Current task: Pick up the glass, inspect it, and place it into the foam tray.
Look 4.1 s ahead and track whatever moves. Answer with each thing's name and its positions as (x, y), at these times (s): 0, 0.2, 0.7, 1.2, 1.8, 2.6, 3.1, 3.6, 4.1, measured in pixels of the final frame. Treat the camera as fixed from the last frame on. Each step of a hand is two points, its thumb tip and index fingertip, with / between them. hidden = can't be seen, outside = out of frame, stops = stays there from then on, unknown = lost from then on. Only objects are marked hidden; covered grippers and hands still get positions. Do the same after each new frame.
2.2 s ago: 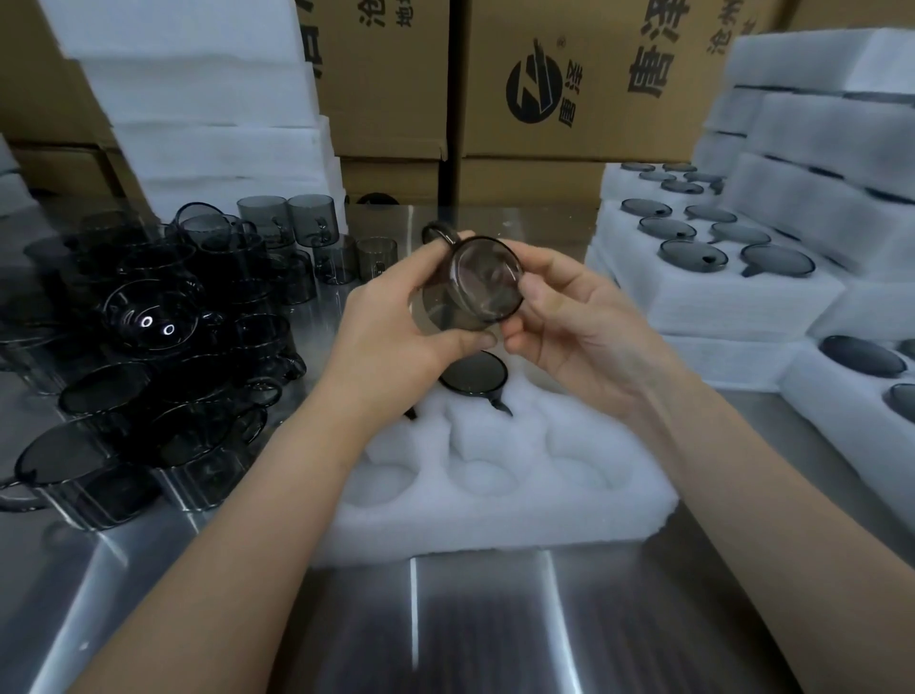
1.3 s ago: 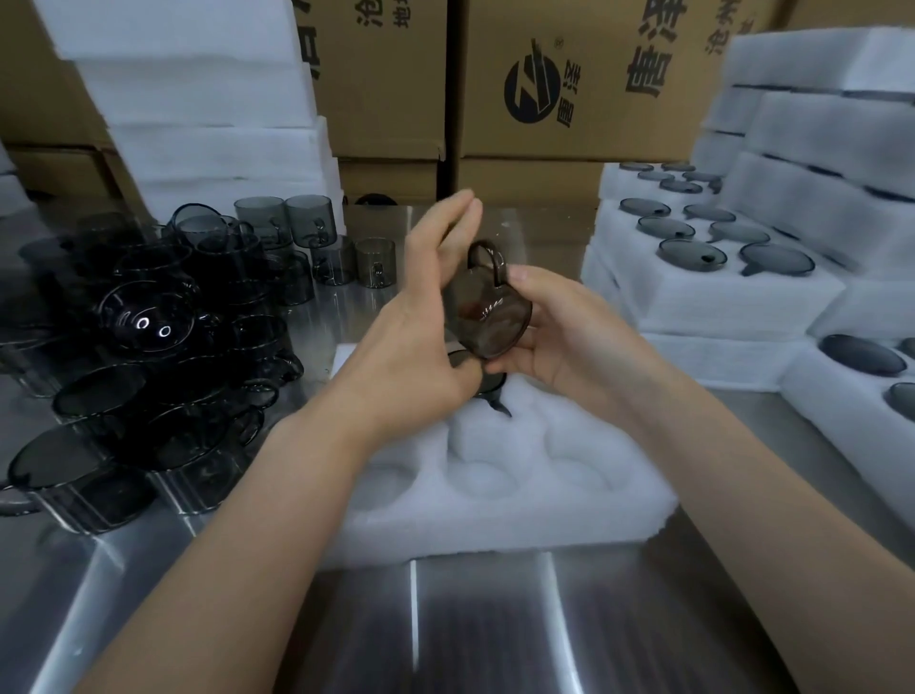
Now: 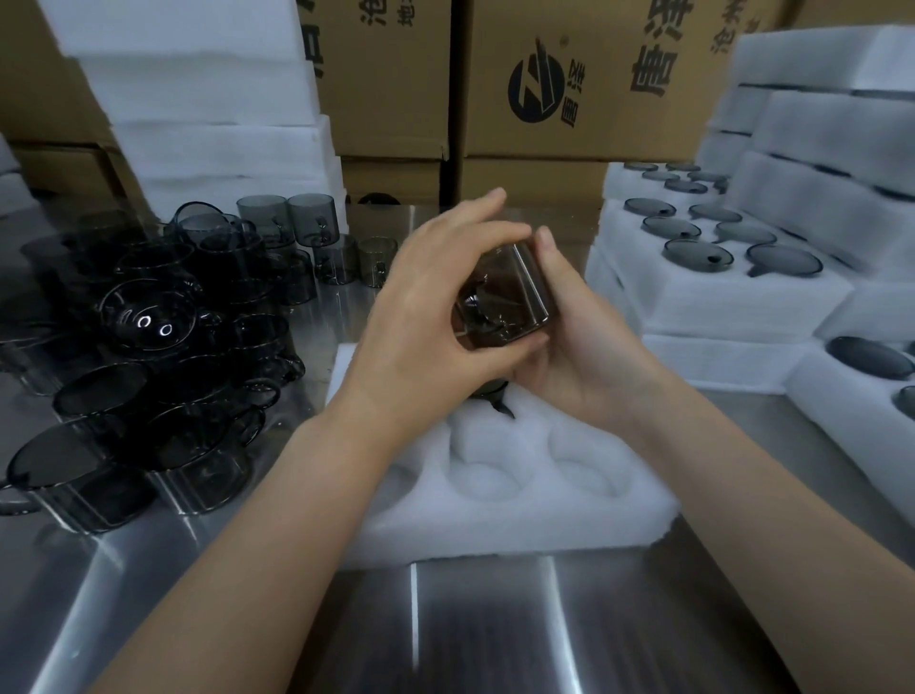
smoky glass cup with handle: (502, 295) (504, 291) (507, 303) (516, 296) (512, 309) (514, 297) (502, 303) (491, 291) (477, 301)
left hand: (539, 334)/(518, 229) (524, 329)/(503, 212) (510, 335)/(516, 228) (537, 348)/(524, 204) (514, 342)/(517, 209) (530, 357)/(517, 227) (505, 346)/(507, 237) (495, 335)/(495, 231) (499, 295)/(468, 187)
right hand: (530, 225)/(452, 248) (535, 224)/(469, 264) (536, 236)/(482, 259) (536, 223)/(449, 251) (509, 252)/(474, 254) (541, 243)/(525, 249) (525, 261)/(494, 258) (521, 249)/(476, 247) (519, 265)/(473, 275)

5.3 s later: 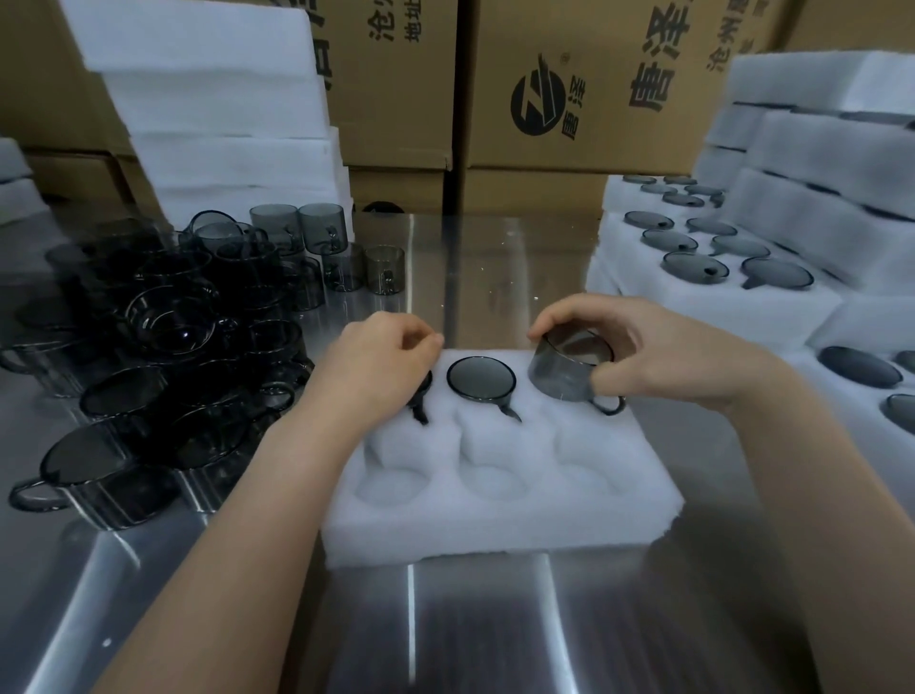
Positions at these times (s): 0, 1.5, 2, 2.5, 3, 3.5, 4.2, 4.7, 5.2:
smoky glass cup with handle: (570, 366) (543, 368) (548, 368) (560, 382) stops
smoky glass cup with handle: (385, 269) (385, 269) (397, 264) (472, 246) (491, 274) (513, 318) (485, 298) (472, 293) (494, 318)
left hand: (435, 328)/(443, 337) (398, 274)/(384, 233) (403, 293)/(390, 286) (475, 300)/(476, 265) (511, 324)/(493, 228) (510, 355)/(516, 259) (492, 346)/(493, 246) (495, 336)/(456, 256) (520, 355)/(501, 271)
right hand: (595, 387)/(528, 343) (512, 357)/(507, 381) (514, 358)/(492, 364) (540, 264)/(546, 226) (529, 245)/(488, 255) (501, 264)/(515, 284) (527, 269)/(492, 278) (513, 276)/(481, 250) (486, 306)/(518, 280)

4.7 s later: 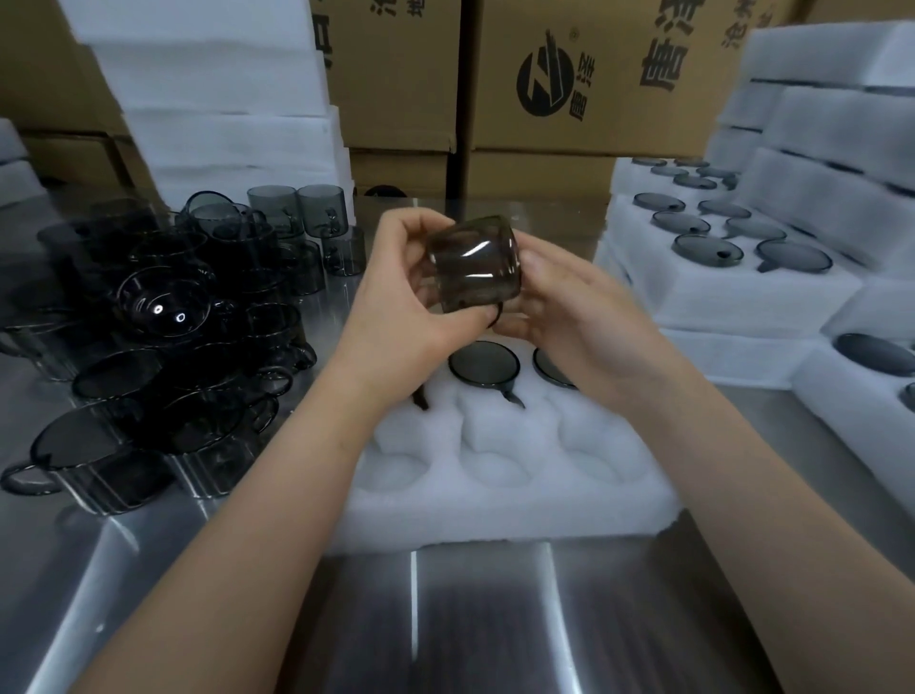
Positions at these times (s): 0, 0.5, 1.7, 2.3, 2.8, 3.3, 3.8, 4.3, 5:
smoky glass cup with handle: (475, 263) (495, 284) (498, 290) (467, 263) (460, 251) (474, 266) (477, 266) (487, 269) (497, 285)
left hand: (499, 319)/(458, 234) (525, 338)/(506, 251) (520, 343)/(511, 246) (492, 311)/(462, 213) (472, 274)/(450, 228) (486, 277)/(455, 208) (487, 256)/(470, 215) (491, 259)/(482, 225) (492, 251)/(499, 231)
right hand: (519, 256)/(485, 230) (490, 287)/(524, 260) (513, 250)/(538, 276) (502, 253)/(509, 309) (515, 261)/(481, 259) (530, 231)/(518, 292) (532, 230)/(506, 274) (536, 236)/(514, 269) (528, 243)/(513, 271)

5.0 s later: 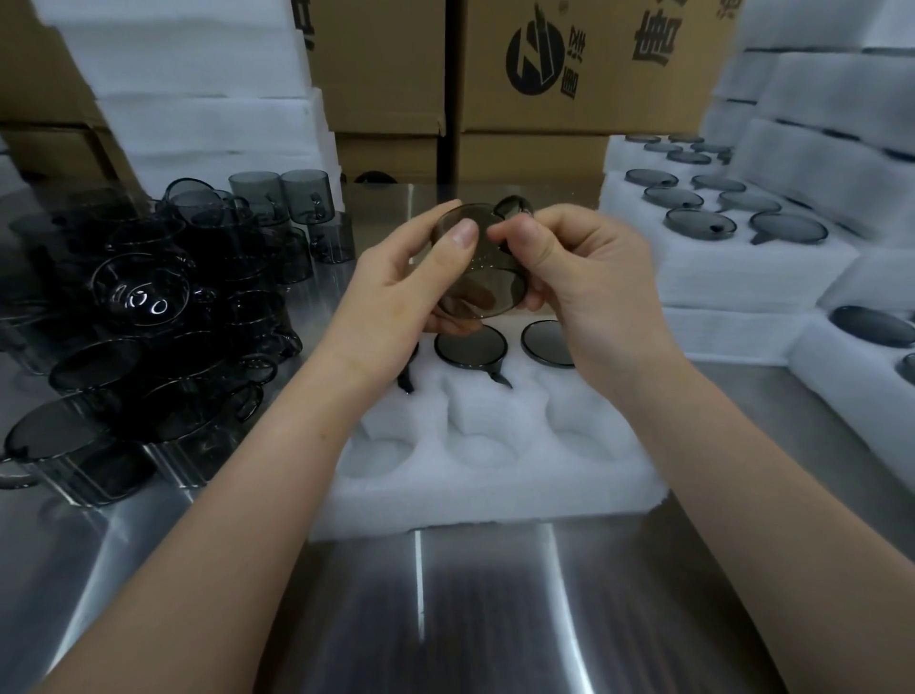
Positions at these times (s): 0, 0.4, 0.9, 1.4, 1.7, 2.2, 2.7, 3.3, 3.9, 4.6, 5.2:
smoky glass cup with handle: (479, 262) (481, 243) (498, 262) (490, 255) (494, 248) (496, 257) (507, 257) (506, 258) (498, 265) (489, 267) (489, 267)
left hand: (472, 225)/(481, 207) (474, 243)/(450, 167) (523, 303)/(508, 209) (523, 312)/(487, 221) (515, 313)/(476, 214) (527, 314)/(512, 199) (522, 327)/(498, 197) (525, 319)/(505, 186) (538, 318)/(494, 185) (514, 316)/(504, 195) (525, 343)/(493, 199)
right hand: (508, 216)/(495, 246) (509, 207)/(472, 200) (489, 219)/(515, 215) (538, 198)/(496, 179) (540, 191)/(482, 202) (529, 195)/(479, 213) (521, 186)/(440, 221) (530, 186)/(472, 209) (506, 218)/(499, 219) (515, 209)/(482, 219) (516, 227)/(491, 236)

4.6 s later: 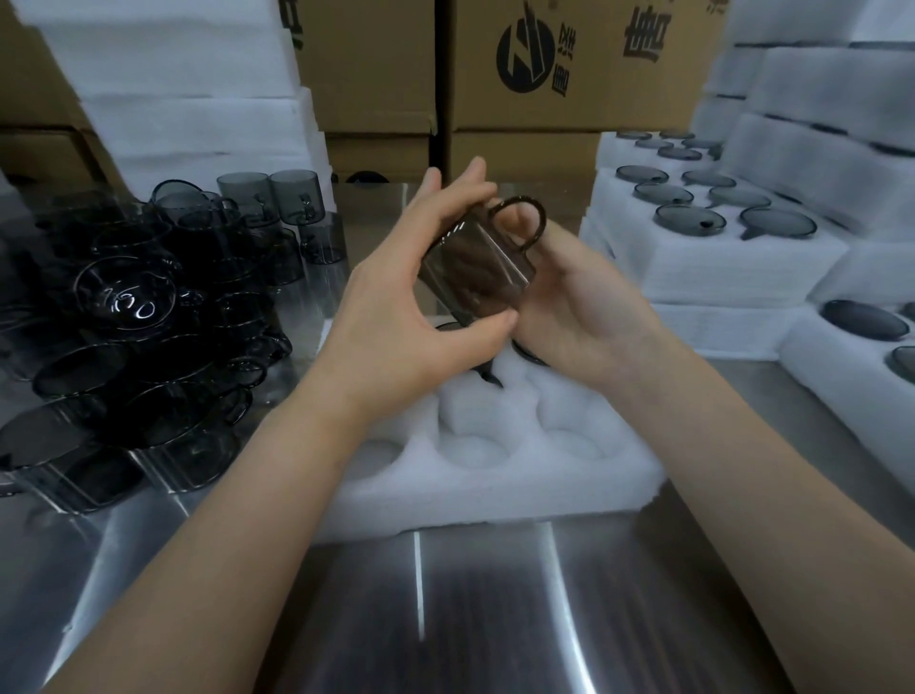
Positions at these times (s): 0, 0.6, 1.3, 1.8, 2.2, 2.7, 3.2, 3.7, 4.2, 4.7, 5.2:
smoky glass cup with handle: (478, 266) (477, 266) (448, 259) (367, 413) (365, 418) (356, 437) stops
smoky glass cup with handle: (296, 196) (296, 196) (296, 196) (296, 196) (296, 196) (296, 196) (296, 196) (296, 196) (303, 196) (305, 176) (369, 149)
left hand: (502, 315)/(491, 194) (514, 343)/(480, 197) (419, 212)/(437, 266) (311, 229)/(345, 214) (334, 260)/(364, 247) (353, 296)/(373, 266) (366, 284)/(398, 277) (352, 173)/(355, 168) (316, 196)/(310, 203) (293, 177)/(300, 182) (350, 143)/(351, 138)
right hand: (502, 207)/(469, 217) (503, 226)/(479, 235) (434, 271)/(454, 204) (326, 441)/(313, 365) (324, 444)/(296, 363) (315, 472)/(303, 402) (313, 473)/(320, 419) (485, 275)/(463, 297) (485, 283)/(465, 300) (483, 283)/(466, 299) (501, 256)/(479, 241)

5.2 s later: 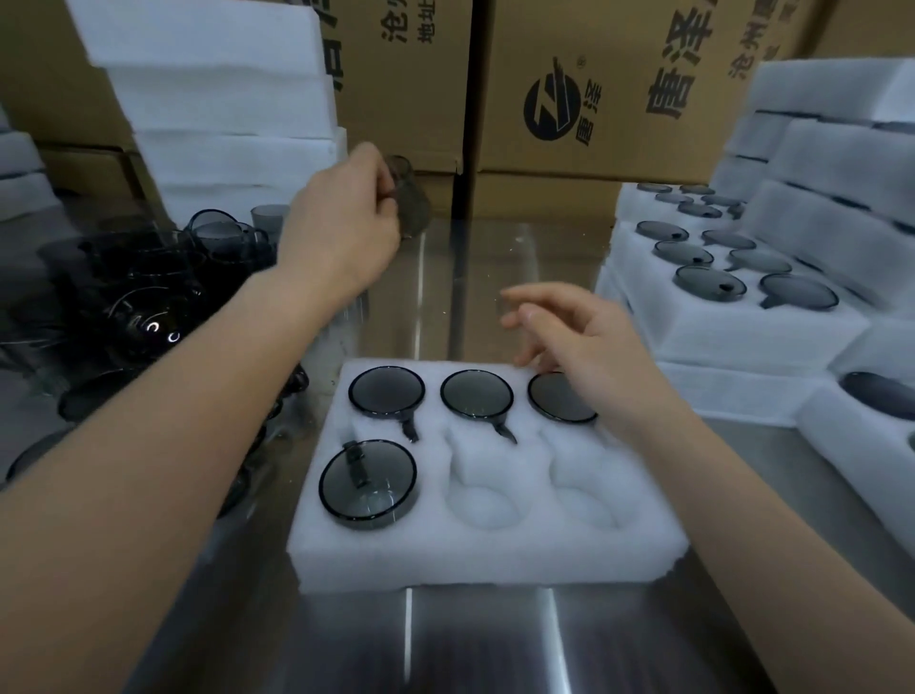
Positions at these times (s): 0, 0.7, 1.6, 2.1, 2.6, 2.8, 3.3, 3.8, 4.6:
smoky glass cup with handle: (400, 199) (463, 300) (485, 323) (470, 315) (465, 319) (471, 332) (501, 338) (492, 328) (466, 293)
left hand: (382, 192)/(385, 188) (500, 337)/(483, 246) (486, 360)/(489, 260) (475, 366)/(477, 271) (511, 352)/(468, 258) (499, 364)/(480, 258) (501, 378)/(504, 271) (494, 365)/(500, 279) (479, 326)/(454, 241)
right hand: (521, 309)/(501, 295) (510, 271)/(506, 278) (463, 341)/(478, 287) (510, 290)/(475, 271) (514, 279)/(475, 252) (490, 309)/(489, 269) (528, 265)/(521, 301) (491, 311)/(501, 280) (508, 280)/(492, 327)

